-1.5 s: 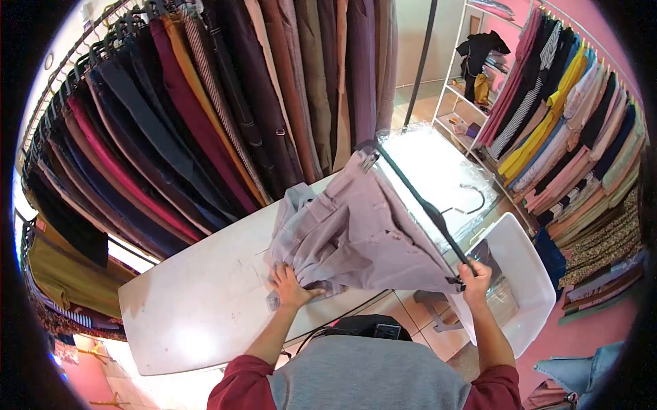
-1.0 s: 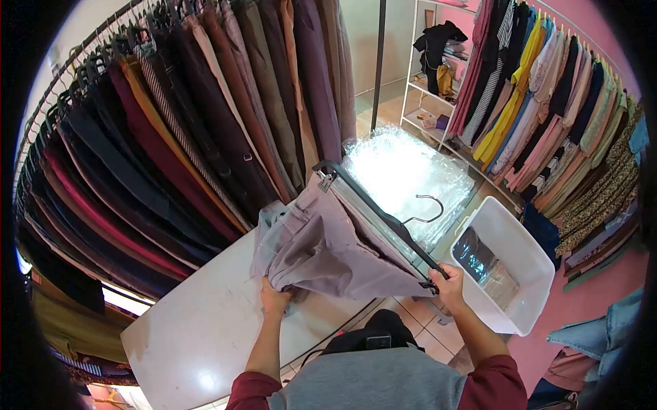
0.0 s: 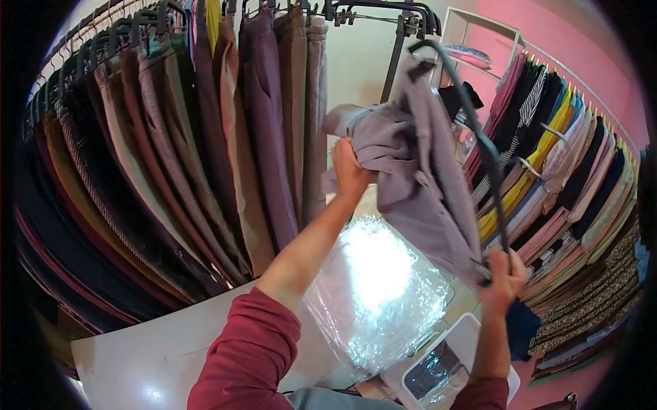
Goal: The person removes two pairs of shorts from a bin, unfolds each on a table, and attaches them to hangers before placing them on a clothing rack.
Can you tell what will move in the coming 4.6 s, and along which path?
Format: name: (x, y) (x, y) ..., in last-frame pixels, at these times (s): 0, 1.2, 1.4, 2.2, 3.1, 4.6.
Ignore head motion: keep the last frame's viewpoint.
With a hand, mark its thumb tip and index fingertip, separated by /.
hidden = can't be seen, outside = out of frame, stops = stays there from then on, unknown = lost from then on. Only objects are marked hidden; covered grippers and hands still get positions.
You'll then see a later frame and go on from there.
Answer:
lilac-grey trousers: (416, 169) (346, 123) (339, 91) (328, 156) stops
black clip hanger: (487, 154) (343, 12) outside hidden hidden hidden
left hand: (379, 163)/(354, 140) (235, 358)/(231, 356) (233, 357)/(230, 357) (233, 359)/(229, 357) (236, 358)/(233, 357) (288, 392)/(270, 381)
right hand: (498, 251)/(494, 252) (352, 22)/(366, 42) outside/(349, 3) (366, 169)/(380, 142) (367, 396)/(374, 384) (464, 382)/(472, 374)

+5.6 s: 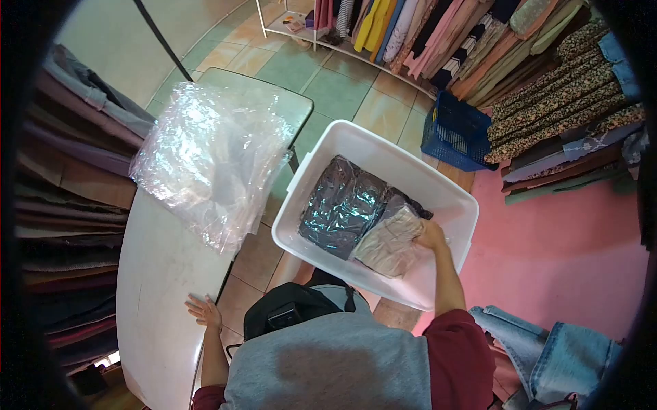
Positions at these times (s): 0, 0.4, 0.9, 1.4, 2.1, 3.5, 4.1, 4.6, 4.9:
beige pleated trousers: (390, 241) (360, 253) (95, 302) (156, 297) (164, 311) (164, 258) stops
clear plastic bag: (390, 238) (358, 256) (95, 302) (155, 296) (164, 311) (154, 331) (155, 336) (166, 333) (165, 331)
left hand: (207, 296)/(188, 295) (216, 305)/(193, 296) (168, 348)/(170, 344) (171, 340)/(177, 337) (164, 351)/(167, 349) (177, 376)/(181, 375) (187, 368)/(172, 369) (164, 360)/(155, 362) (167, 361)/(156, 363)
right hand: (413, 239)/(417, 224) (412, 260)/(422, 236) (116, 297)/(103, 292) (184, 304)/(175, 279) (156, 270)/(153, 266) (163, 242)/(165, 216) (183, 342)/(164, 331) (167, 334)/(152, 322) (164, 328)/(157, 311)

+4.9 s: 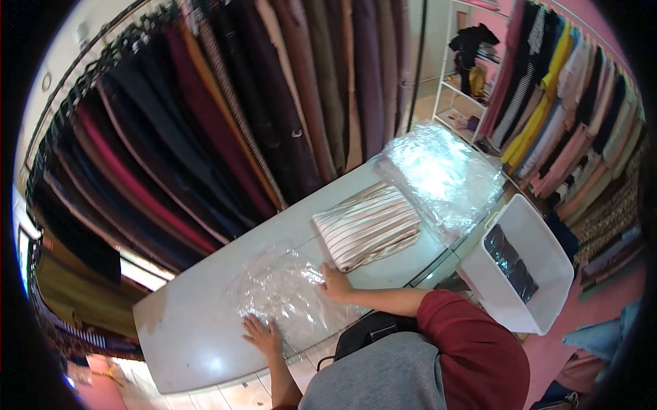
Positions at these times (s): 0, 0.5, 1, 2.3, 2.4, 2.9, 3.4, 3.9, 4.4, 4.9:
beige pleated trousers: (366, 225) (366, 225) (366, 225) (333, 238) (333, 242) (316, 254) (333, 280) (378, 325) (438, 323) (439, 315)
clear plastic bag: (287, 295) (339, 240) (433, 166) (442, 175) stops
left hand: (272, 321)/(249, 316) (281, 325)/(260, 323) (313, 307)/(293, 307) (256, 298)/(239, 291) (252, 337)/(237, 340) (292, 268)/(280, 251) (316, 297)/(305, 287) (364, 325)/(355, 307) (420, 317)/(414, 306) (434, 328)/(416, 307)
right hand: (319, 286)/(324, 266) (372, 208)/(375, 209) (466, 144)/(472, 147) (427, 186)/(429, 169) (409, 201)/(409, 181) (377, 258)/(371, 225) (385, 272)/(384, 255) (425, 311)/(413, 294) (452, 321)/(428, 290) (439, 310)/(434, 299)

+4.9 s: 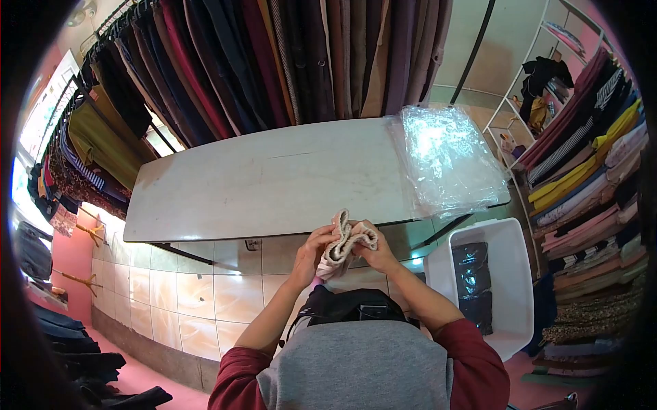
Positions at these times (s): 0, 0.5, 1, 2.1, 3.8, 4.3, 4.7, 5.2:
beige pleated trousers: (343, 244) (334, 235) (314, 202) (298, 181) (349, 92) stops
left hand: (330, 251)/(328, 224) (286, 221)/(283, 218) (263, 195)/(254, 192) (286, 191)/(281, 170) unknown
right hand: (350, 246)/(350, 231) (379, 232)/(384, 203) (387, 199)/(388, 189) (330, 179)/(344, 161) unknown

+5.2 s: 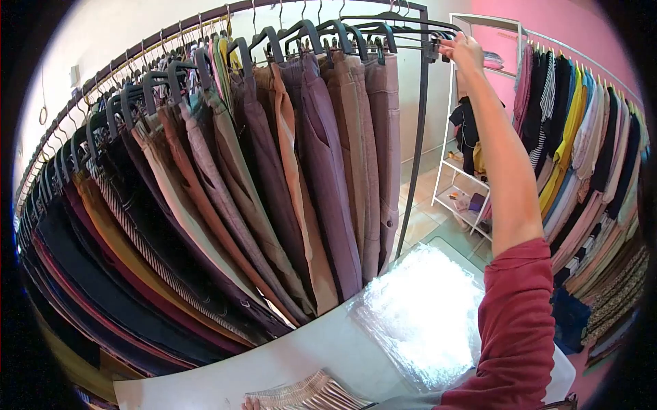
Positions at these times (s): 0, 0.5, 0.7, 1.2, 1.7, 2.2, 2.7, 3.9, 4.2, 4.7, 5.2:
beige pleated trousers: (306, 396) (306, 396) (306, 396) (306, 396) (306, 396) outside outside outside outside outside outside
black clip hanger: (400, 19) (498, 80) (508, 159) (285, 391) (271, 404) (285, 405) (277, 399) (276, 408) (275, 401) (274, 404) (268, 399)
left hand: outside/(256, 399) outside/(255, 401) outside/(253, 404) outside outside outside outside outside outside (310, 409)/(307, 393) (307, 400)/(307, 396)
right hand: (459, 32)/(452, 38) (580, 154)/(571, 149) (593, 234)/(581, 225) (353, 394)/(349, 397) (301, 403)/(299, 390) outside/(243, 407) (241, 403)/(244, 396) outside/(237, 407) (273, 396)/(272, 381) (328, 406)/(329, 400) (332, 403)/(334, 400)

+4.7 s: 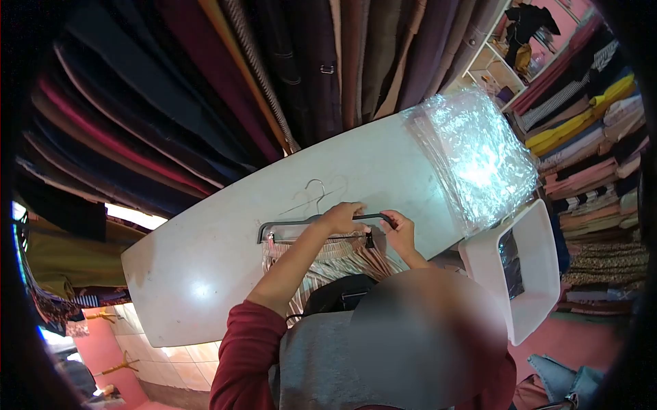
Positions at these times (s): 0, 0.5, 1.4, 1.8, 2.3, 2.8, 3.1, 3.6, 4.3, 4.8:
beige pleated trousers: (331, 264) (331, 264) (333, 260) (332, 261) (330, 262) (329, 271) (330, 277) (350, 304) (395, 339) (468, 245)
black clip hanger: (320, 219) (316, 210) (313, 209) (314, 215) (320, 213) (325, 219) (329, 228) (340, 262) hidden (609, 193)
left hand: (364, 223)/(362, 202) (363, 210)/(361, 207) (359, 208)/(358, 205) (364, 215)/(361, 209) (265, 257)/(256, 248) (279, 275)/(271, 265) (280, 276)/(271, 266) (288, 294)/(275, 284) (394, 286)/(339, 300) (338, 314)/(325, 304)
right hand: (381, 222)/(383, 214) (385, 219)/(385, 216) (375, 229)/(376, 224) (376, 222)/(375, 221) (379, 205)/(383, 194) (370, 227)/(375, 210) (375, 241)/(379, 228) (391, 265)/(402, 259) unknown

